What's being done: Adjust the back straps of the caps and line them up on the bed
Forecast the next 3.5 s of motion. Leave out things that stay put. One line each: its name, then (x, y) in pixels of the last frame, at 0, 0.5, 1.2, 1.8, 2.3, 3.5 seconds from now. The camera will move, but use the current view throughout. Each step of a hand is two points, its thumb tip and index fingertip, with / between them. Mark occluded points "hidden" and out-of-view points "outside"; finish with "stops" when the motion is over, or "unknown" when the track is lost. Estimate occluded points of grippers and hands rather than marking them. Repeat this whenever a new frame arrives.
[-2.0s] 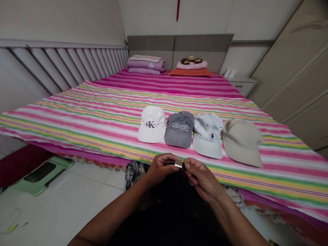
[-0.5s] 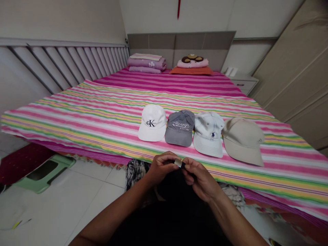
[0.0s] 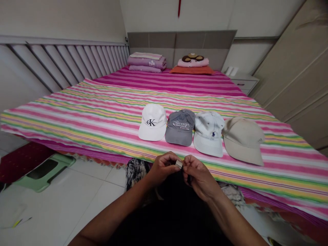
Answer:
left hand: (181, 168)/(181, 162) (181, 170)/(181, 164) (179, 165)/(180, 164) (172, 160)/(171, 162) (169, 159)/(169, 167) (171, 172)/(172, 164)
right hand: (183, 166)/(187, 164) (182, 168)/(188, 165) (178, 170)/(181, 162) (182, 168)/(182, 168) (181, 170)/(180, 171) (184, 165)/(187, 172)

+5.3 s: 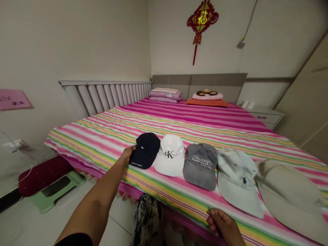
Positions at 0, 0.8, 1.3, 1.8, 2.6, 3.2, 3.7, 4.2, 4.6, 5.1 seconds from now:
left hand: (137, 149)/(139, 146) (149, 136)/(147, 135) (148, 131)/(146, 130) unknown

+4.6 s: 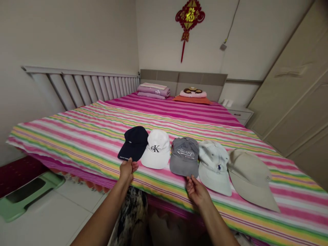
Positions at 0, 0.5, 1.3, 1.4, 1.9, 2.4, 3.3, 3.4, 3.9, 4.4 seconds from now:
navy baseball cap: (134, 143) (134, 144) (134, 144) (134, 144) (134, 144) (138, 143) (187, 216) (185, 221) (178, 232) (161, 209)
left hand: (132, 158)/(132, 161) (151, 180)/(151, 179) (148, 170)/(142, 156) (148, 169)/(141, 154) (126, 163)/(124, 162) (136, 164)/(133, 158) (164, 190)/(170, 185) (165, 190)/(168, 185) (179, 202)/(178, 196) (156, 172)/(154, 172)
right hand: (189, 175)/(191, 176) (188, 187)/(189, 192) (226, 199)/(227, 188) (223, 197)/(224, 187) (180, 203)/(179, 207) (174, 198)/(176, 208) (211, 201)/(206, 190) (219, 212)/(198, 192) (185, 197)/(190, 206) (191, 187)/(183, 186)

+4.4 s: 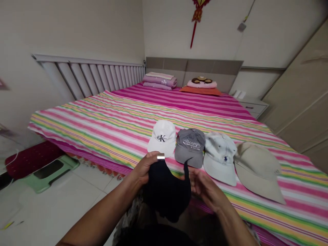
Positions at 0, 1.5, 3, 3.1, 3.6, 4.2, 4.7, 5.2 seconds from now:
navy baseball cap: (167, 190) (138, 138) (145, 136) (145, 136) (145, 136) (145, 136) (145, 136) hidden
white CK cap: (162, 137) (161, 133) (174, 208) (175, 208) (163, 196) (154, 175) (146, 126) (144, 136)
left hand: (162, 157)/(160, 158) (132, 134)/(132, 133) (178, 173)/(178, 170) (179, 174)/(178, 171) (162, 152)/(159, 153) (135, 165)/(141, 159) (139, 118)/(140, 117) unknown
right hand: (196, 173)/(188, 172) (165, 146)/(168, 149) (188, 171)/(189, 181) (188, 171)/(190, 181) (191, 171)/(181, 174) (174, 144)/(172, 142) (180, 155)/(176, 156) (194, 160)/(197, 164)

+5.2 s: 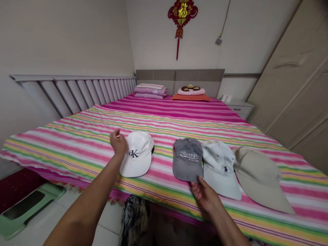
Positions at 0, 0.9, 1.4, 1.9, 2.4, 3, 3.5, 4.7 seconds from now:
gray cap with script lettering: (188, 159) (197, 231) outside outside outside (197, 245) (197, 245) (137, 159)
right hand: (194, 175)/(198, 179) (215, 194)/(200, 191) (202, 206)/(202, 203) (202, 216)/(192, 207) (203, 204)/(199, 211) (205, 199)/(201, 198) (199, 203)/(198, 203) (169, 170)/(171, 175)

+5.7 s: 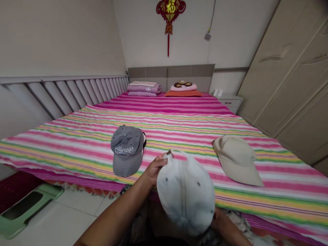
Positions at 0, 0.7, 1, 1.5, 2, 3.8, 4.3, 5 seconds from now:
pale blue polo cap: (186, 192) (189, 224) (188, 225) (188, 226) (182, 220) (128, 140) stops
beige baseball cap: (237, 159) (237, 159) (237, 159) (237, 159) (237, 159) (237, 159) (233, 156) (187, 190)
left hand: (169, 162)/(173, 159) (176, 188)/(187, 184) (178, 190)/(186, 186) (186, 189)/(184, 188) (172, 181)/(174, 180) (129, 144)/(121, 135) (146, 182)/(147, 184) (174, 174)/(178, 165)
right hand: (202, 212)/(199, 203) (196, 184)/(196, 187) (195, 185)/(195, 188) (190, 185)/(193, 195) (203, 171)/(203, 179) (146, 151)/(147, 152) (245, 175)/(248, 171) (202, 207)/(201, 208)

